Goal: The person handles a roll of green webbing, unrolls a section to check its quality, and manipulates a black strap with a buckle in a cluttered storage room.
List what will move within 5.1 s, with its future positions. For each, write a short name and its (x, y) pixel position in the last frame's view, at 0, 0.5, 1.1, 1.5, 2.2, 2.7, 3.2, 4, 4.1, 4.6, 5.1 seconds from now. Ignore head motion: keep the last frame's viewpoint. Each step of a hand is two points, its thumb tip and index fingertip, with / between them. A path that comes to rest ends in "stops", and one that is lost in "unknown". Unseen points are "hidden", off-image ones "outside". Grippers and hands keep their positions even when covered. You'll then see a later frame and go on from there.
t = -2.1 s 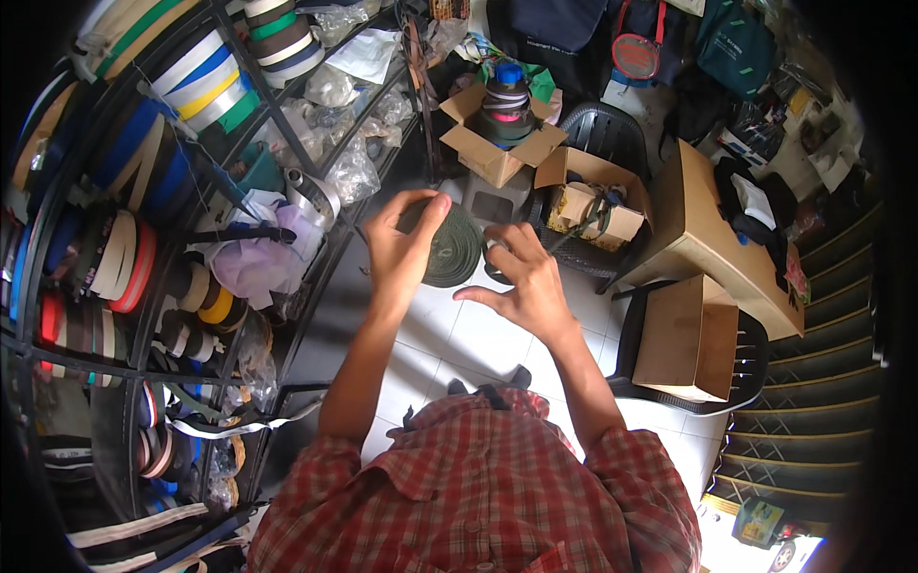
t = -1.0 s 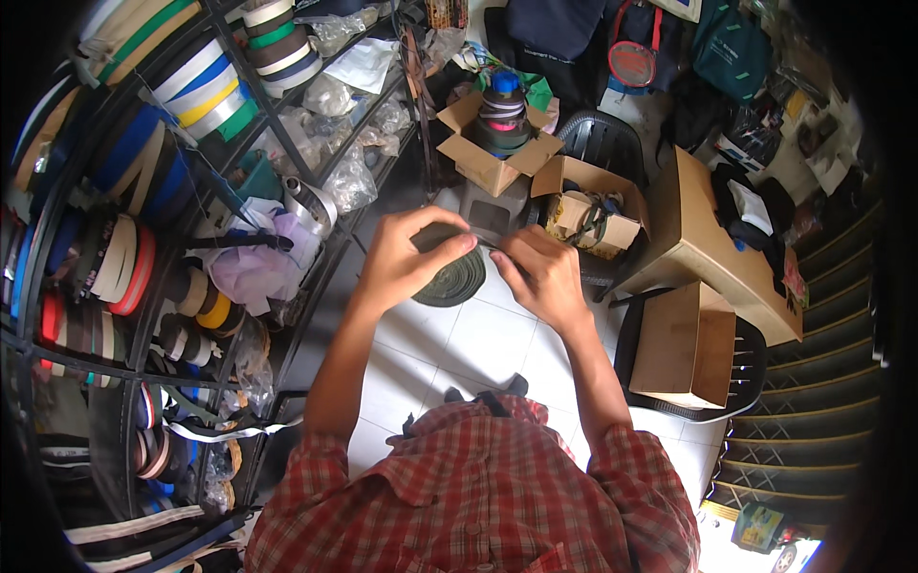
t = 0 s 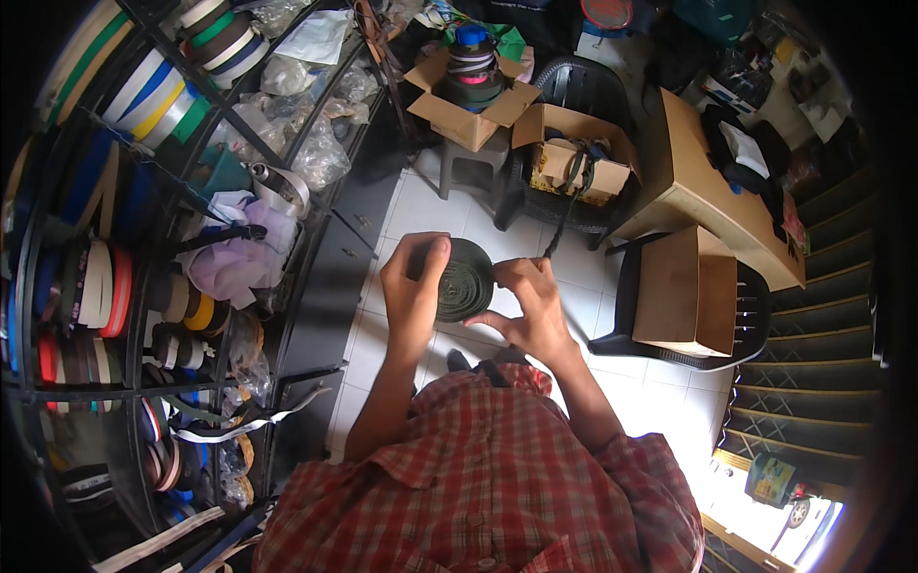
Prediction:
roll of dark green webbing: (456, 279) (427, 283) (452, 202) (499, 156) (530, 131) (546, 124) (518, 125) (539, 135) (546, 126) (525, 112) (542, 121)
left hand: (443, 244)/(440, 245) (459, 264)/(443, 252) (457, 163)/(450, 170) (506, 125)/(498, 129) (508, 98)/(506, 105) (544, 91)/(539, 94) (515, 88)/(513, 95) (559, 125)/(552, 117) (553, 105)/(545, 100) (501, 77)/(501, 83) (559, 108)/(551, 100)
right hand: (473, 325)/(497, 280) (481, 282)/(477, 261) (496, 206)/(498, 199) (536, 171)/(540, 164) (569, 163)/(579, 170) (581, 148)/(581, 134) (571, 168)/(586, 163) (564, 165)/(572, 144) (564, 159)/(573, 140) (545, 152)/(563, 135) (560, 156)/(567, 140)

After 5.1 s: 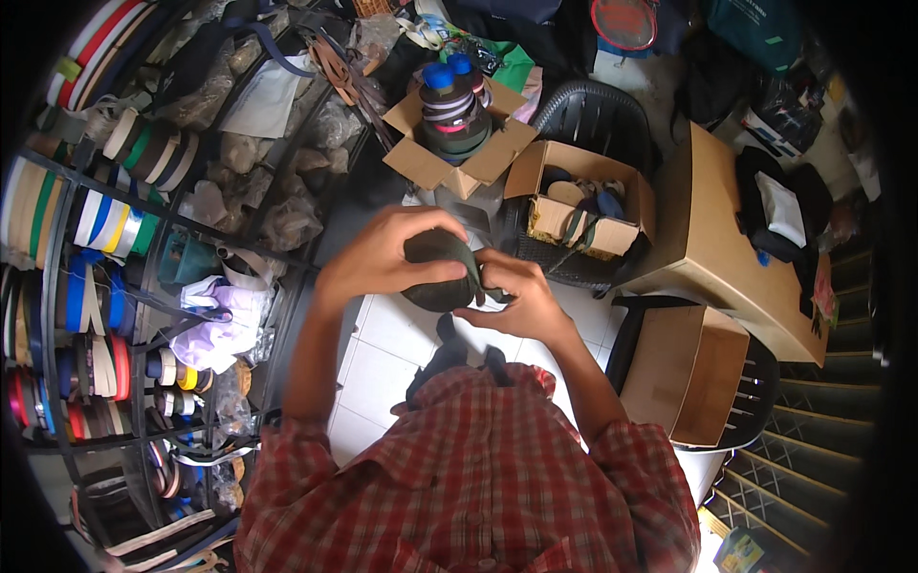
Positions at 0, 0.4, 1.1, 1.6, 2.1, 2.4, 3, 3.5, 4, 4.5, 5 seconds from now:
roll of dark green webbing: (439, 275) (453, 242) (456, 267) (363, 240) (366, 263) (354, 296) (297, 356) (254, 391) (353, 402) (506, 443) (501, 388)
left hand: (456, 264)/(457, 241) (467, 207)/(461, 201) (490, 249)/(480, 237) (374, 186)/(368, 192) (370, 224)/(360, 211) (360, 262)/(351, 247) (246, 352)/(260, 325) (280, 363)/(289, 349) (336, 418)/(354, 391) (509, 480)/(523, 454) (505, 405)/(517, 384)
right hand: (463, 316)/(478, 293) (472, 282)/(506, 255) (485, 287)/(501, 254) (525, 274)/(550, 260) (464, 249)/(443, 230) (414, 257)/(396, 255) (631, 188)/(613, 211) unknown

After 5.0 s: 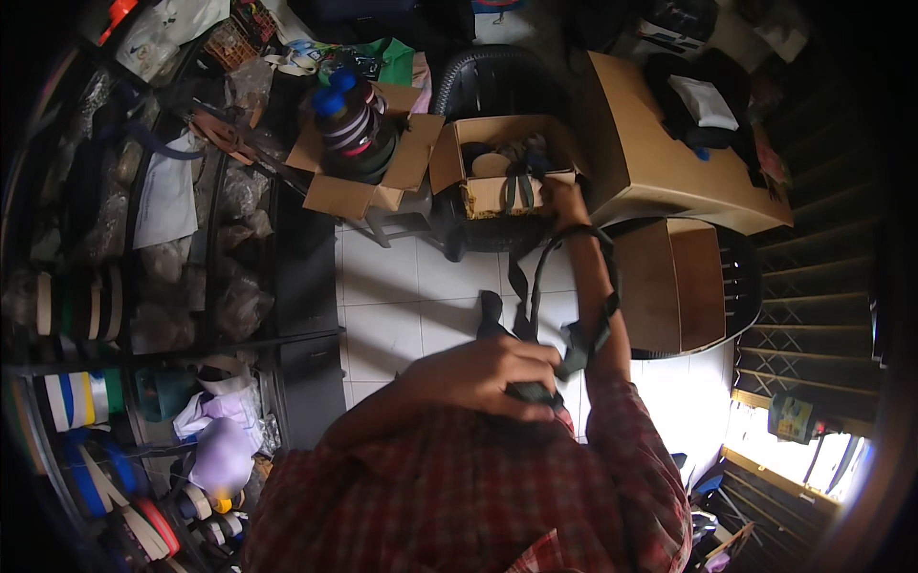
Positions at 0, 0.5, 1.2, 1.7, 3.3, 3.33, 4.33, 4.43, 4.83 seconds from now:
roll of dark green webbing: (528, 394) (625, 265) (480, 290) (348, 333) (350, 345) (346, 349) (342, 346) (340, 366) (324, 330)
left hand: (548, 425)/(552, 399) (632, 285)/(628, 268) (509, 271)/(495, 257) (348, 297)/(344, 295) (345, 318)/(353, 299) (349, 320)/(353, 302) (310, 319)/(323, 310) (339, 341)/(345, 326) (289, 291)/(302, 285)
right hand: (572, 183)/(568, 192) (776, 350)/(757, 334) (509, 259)/(502, 244) (391, 371)/(410, 352) (374, 351)/(384, 321) (369, 352)/(377, 321) (364, 364)/(385, 346) (362, 366)/(377, 346) (344, 366)/(375, 340)

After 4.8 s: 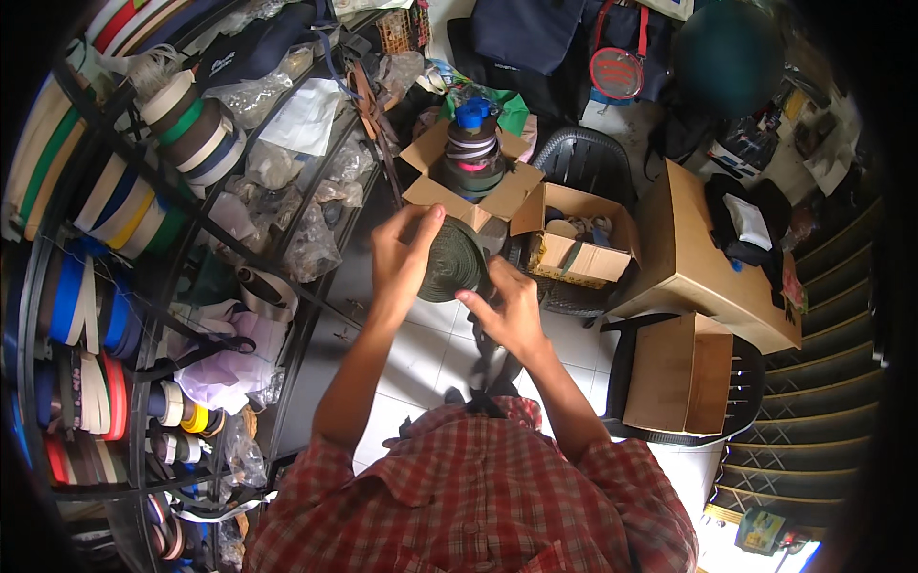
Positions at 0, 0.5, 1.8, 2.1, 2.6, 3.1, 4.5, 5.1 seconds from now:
roll of dark green webbing: (449, 261) (453, 274) (460, 286) (463, 286) (441, 271) (495, 242) (622, 194) (617, 183)
left hand: (442, 214)/(441, 221) (426, 230)/(435, 235) (444, 237)/(451, 244) (435, 239)/(445, 249) (461, 237)/(456, 238) (493, 207)/(492, 204) (627, 161)/(621, 164) (636, 169)/(626, 165)
right hand: (454, 298)/(485, 286) (458, 292)/(489, 286) (500, 291)/(502, 283) (476, 310)/(498, 293) (484, 305)/(499, 303) (507, 268)/(528, 274) (623, 217)/(635, 217) (635, 205)/(644, 202)

